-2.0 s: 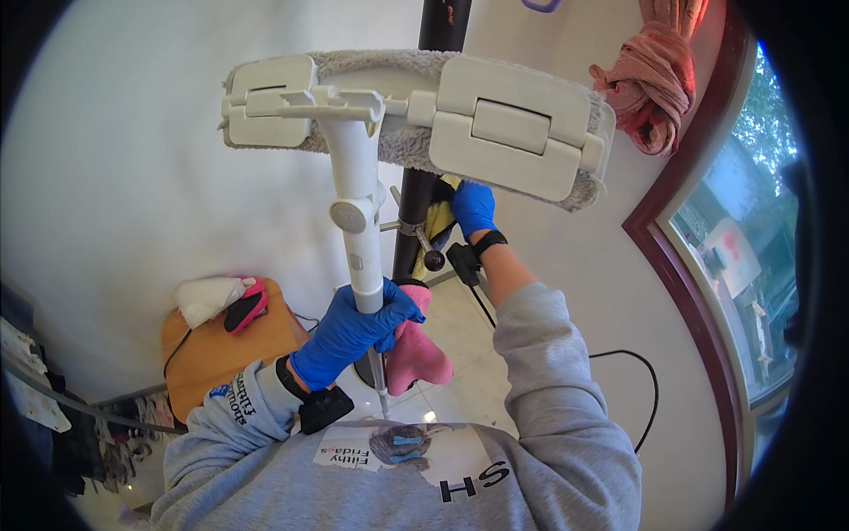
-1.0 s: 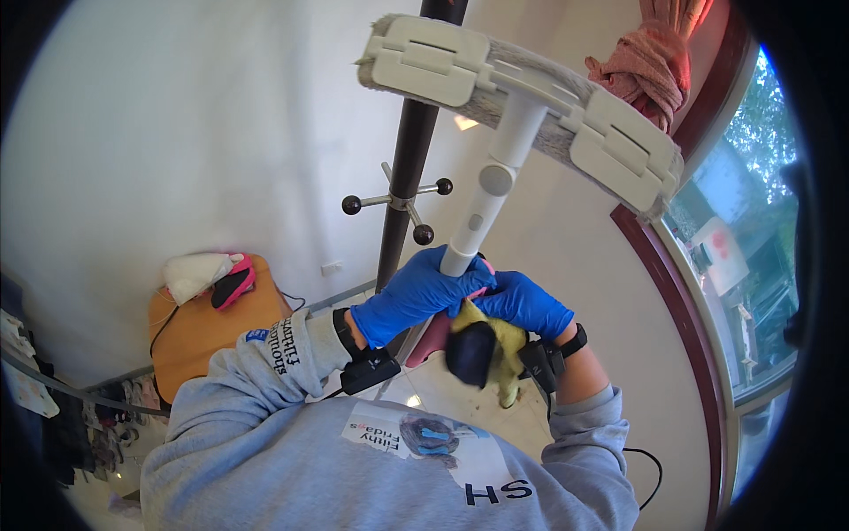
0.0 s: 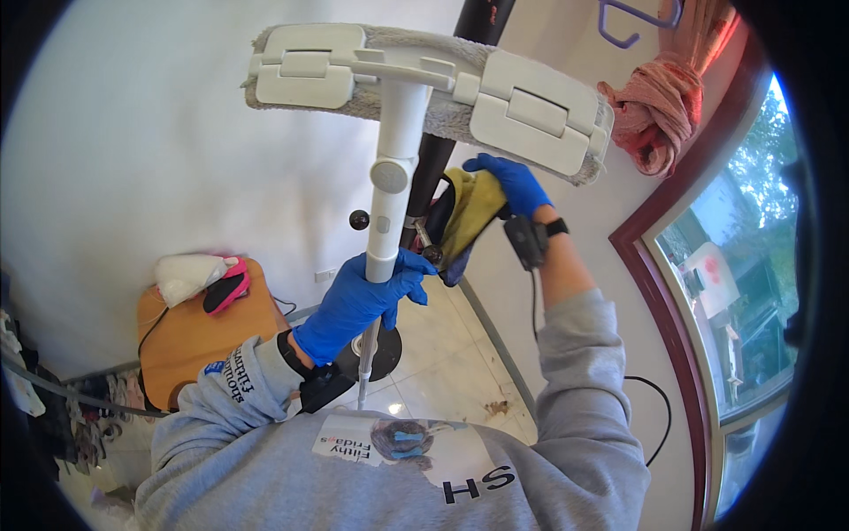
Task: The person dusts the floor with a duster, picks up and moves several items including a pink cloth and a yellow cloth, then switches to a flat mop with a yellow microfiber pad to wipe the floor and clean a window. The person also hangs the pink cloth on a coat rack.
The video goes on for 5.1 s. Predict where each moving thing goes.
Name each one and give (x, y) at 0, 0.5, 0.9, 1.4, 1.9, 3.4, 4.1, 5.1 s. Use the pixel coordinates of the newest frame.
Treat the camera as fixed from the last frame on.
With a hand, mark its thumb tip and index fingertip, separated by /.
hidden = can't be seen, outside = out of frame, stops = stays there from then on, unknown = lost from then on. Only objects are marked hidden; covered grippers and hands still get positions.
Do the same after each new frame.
white flat mop: (389, 199) (559, 240) (595, 269) (578, 247) (594, 251) (619, 320) (611, 289) (598, 289)
yellow microfiber cloth with dark backing: (467, 215) (565, 348) (553, 374) (542, 347) (615, 391) (668, 264) (673, 256) (649, 246)
pink microfiber cloth with gray backing: (449, 250) (449, 226) stops
left hand: (416, 274)/(423, 267) (545, 307)/(545, 274) (567, 330)/(561, 327) (556, 313)/(553, 307) (574, 302)/(571, 292) (593, 356)/(583, 358) (579, 330)/(568, 352) (570, 328)/(564, 344)
right hand: (485, 159)/(470, 165) (603, 274)/(583, 271) (631, 332)/(608, 318) (585, 345)/(570, 329) (659, 360)/(647, 361) (732, 341)/(720, 344) (731, 339)/(743, 292) (733, 351)/(728, 331)

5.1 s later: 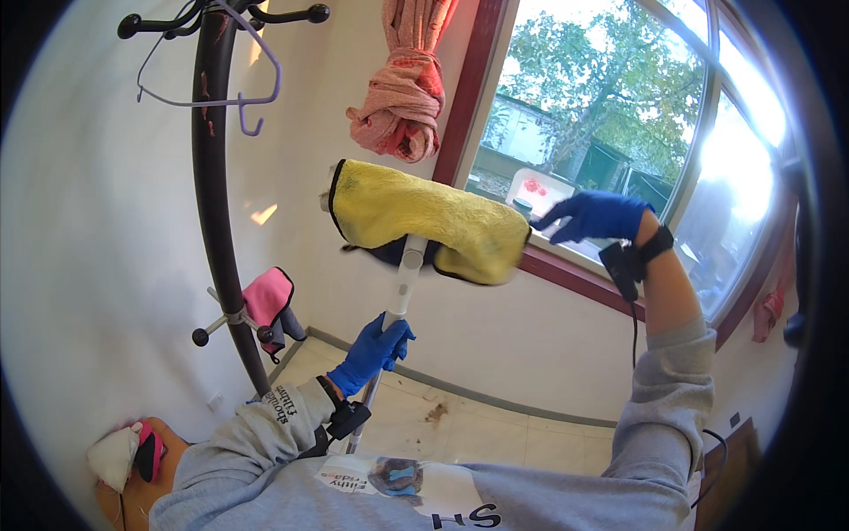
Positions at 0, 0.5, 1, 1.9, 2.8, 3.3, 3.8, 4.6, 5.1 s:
white flat mop: (406, 279) (460, 306) (477, 299) (435, 302) (384, 393) (398, 405) (405, 408) (393, 393) (448, 348)
yellow microfiber cloth with dark backing: (427, 220) (445, 247) (462, 225) (434, 228) (422, 255) (439, 281) (469, 283) (445, 257) (494, 271)
left hand: (402, 321)/(410, 335) (458, 347)/(444, 344) (470, 349)/(457, 344) (443, 335)/(434, 335) (419, 342)/(421, 341) (445, 353)/(447, 341) (453, 357)/(450, 365) (434, 335)/(434, 351) (456, 361)/(450, 365)
right hand: (557, 238)/(542, 228) (404, 201)/(438, 182) (466, 129)/(476, 141) (507, 269)/(513, 226) (527, 235)/(537, 256) (438, 229)/(397, 197) (451, 154)/(439, 136) (484, 205)/(481, 178) (502, 208)/(501, 214)

